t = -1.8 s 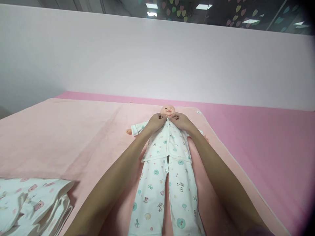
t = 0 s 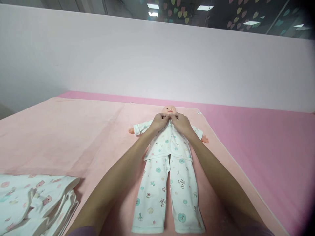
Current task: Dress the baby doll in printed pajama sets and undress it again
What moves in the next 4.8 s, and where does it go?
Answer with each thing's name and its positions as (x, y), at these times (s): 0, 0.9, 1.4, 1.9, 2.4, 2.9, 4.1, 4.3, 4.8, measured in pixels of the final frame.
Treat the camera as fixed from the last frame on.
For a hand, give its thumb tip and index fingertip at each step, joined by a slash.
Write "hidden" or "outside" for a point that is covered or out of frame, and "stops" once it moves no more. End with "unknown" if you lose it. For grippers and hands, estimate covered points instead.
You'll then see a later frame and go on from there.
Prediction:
green-print pajama top: (169, 140) (169, 138) (168, 139) (170, 135) (169, 133) (168, 129) (168, 133) stops
green-print pajama pants: (168, 187) (168, 187) (168, 187) (168, 187) (168, 187) (168, 187) (172, 172) (172, 179) (176, 206)
left hand: (170, 116)/(169, 120) (169, 120)/(170, 118) (167, 122)/(166, 119) (163, 151)/(160, 153) (129, 136)/(128, 133) (150, 120)/(145, 122) (166, 131)/(162, 126) (165, 144)/(161, 136) (168, 174)/(158, 156)
right hand: (172, 115)/(172, 122) (173, 118)/(171, 122) (175, 122)/(175, 121) (179, 153)/(182, 153) (209, 146)/(208, 143) (189, 122)/(188, 129) (176, 128)/(180, 128) (177, 143)/(186, 140) (179, 177)/(184, 160)

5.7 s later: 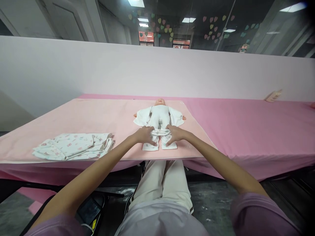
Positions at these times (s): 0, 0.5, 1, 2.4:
green-print pajama pants: (160, 139) (159, 143) (162, 152) (174, 125)
left hand: (156, 146)/(153, 134) (154, 147)/(153, 141) (157, 154)/(149, 150) (160, 84)/(153, 85)
right hand: (168, 146)/(167, 133) (167, 146)/(165, 139) (174, 152)/(179, 150) (189, 81)/(195, 87)

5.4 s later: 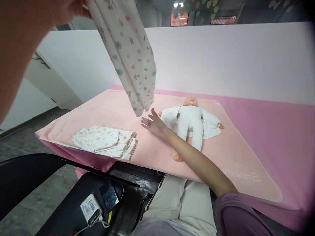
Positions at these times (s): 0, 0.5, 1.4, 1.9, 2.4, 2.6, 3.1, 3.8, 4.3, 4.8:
baby doll: (190, 123) (190, 123) (192, 126) (188, 125) (189, 125) (191, 125) (198, 123) (192, 122) (191, 124) (188, 124)
green-print pajama top: (191, 122) (191, 122) (191, 122) (189, 122) (188, 121) (187, 123) (184, 122) (188, 124) stops
green-print pajama pants: hidden (122, 93) (122, 120) stops
right hand: (151, 108)/(145, 113) (150, 112)/(151, 111) (181, 114)/(181, 110) (180, 113)/(181, 108) (178, 114)/(181, 108) (182, 111)/(185, 106) (193, 108)/(196, 103) (201, 110)/(198, 108) (206, 117)/(204, 114) (210, 120)/(207, 113)

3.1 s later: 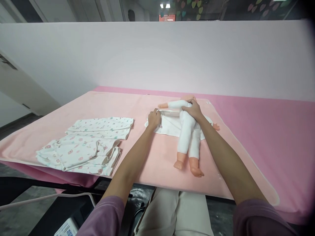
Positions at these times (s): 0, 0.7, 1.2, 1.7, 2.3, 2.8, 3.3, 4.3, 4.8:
baby doll: (189, 125) (183, 123) (182, 126) (178, 126) (173, 123) (171, 122) (174, 123) (271, 133) (284, 140)
green-print pajama top: (174, 124) (178, 126) (178, 125) (179, 126) (185, 128) (188, 127) (191, 122) stops
left hand: (158, 111)/(160, 112) (158, 105)/(151, 99) (195, 118)/(194, 114) (192, 116)/(190, 110) (185, 112)/(185, 106) (183, 113)/(185, 105) (165, 114)/(160, 111) (239, 125)/(230, 121) (227, 127)/(227, 122)
right hand: (183, 109)/(185, 104) (191, 111)/(188, 108) (197, 118)/(195, 115) (201, 120)/(198, 113) (203, 123)/(199, 116) (199, 121)/(201, 112) (200, 126)/(201, 123) (288, 122)/(291, 122) (298, 123)/(304, 124)

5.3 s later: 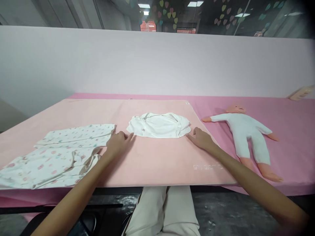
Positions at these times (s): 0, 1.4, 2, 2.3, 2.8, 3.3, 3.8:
green-print pajama top: (159, 125) (158, 163) (160, 153) (160, 153) (168, 147) (166, 164) (167, 149)
left hand: (134, 135)/(128, 141) (135, 173)/(140, 168) (147, 137)/(148, 134) (150, 133)/(149, 127) (147, 122)/(136, 119) (151, 96)/(140, 93) (152, 83)/(135, 96)
right hand: (187, 134)/(193, 136) (188, 176)/(182, 161) (170, 133)/(174, 133) (175, 126)/(175, 125) (197, 115)/(197, 112) (246, 102)/(232, 110) (218, 93)/(233, 115)

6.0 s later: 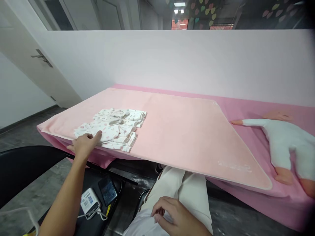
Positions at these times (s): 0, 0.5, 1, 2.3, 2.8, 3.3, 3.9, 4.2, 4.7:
pink-print pajama top: (106, 134) (107, 136) hidden (207, 151) (193, 129) stops
right hand: (157, 220)/(152, 219) (168, 228)/(163, 229) (175, 209)/(171, 200) (257, 134)/(252, 136) (228, 126)/(232, 128) (226, 120)/(227, 119) (183, 137)/(186, 140) (188, 137)/(194, 142) (187, 138)/(192, 142)

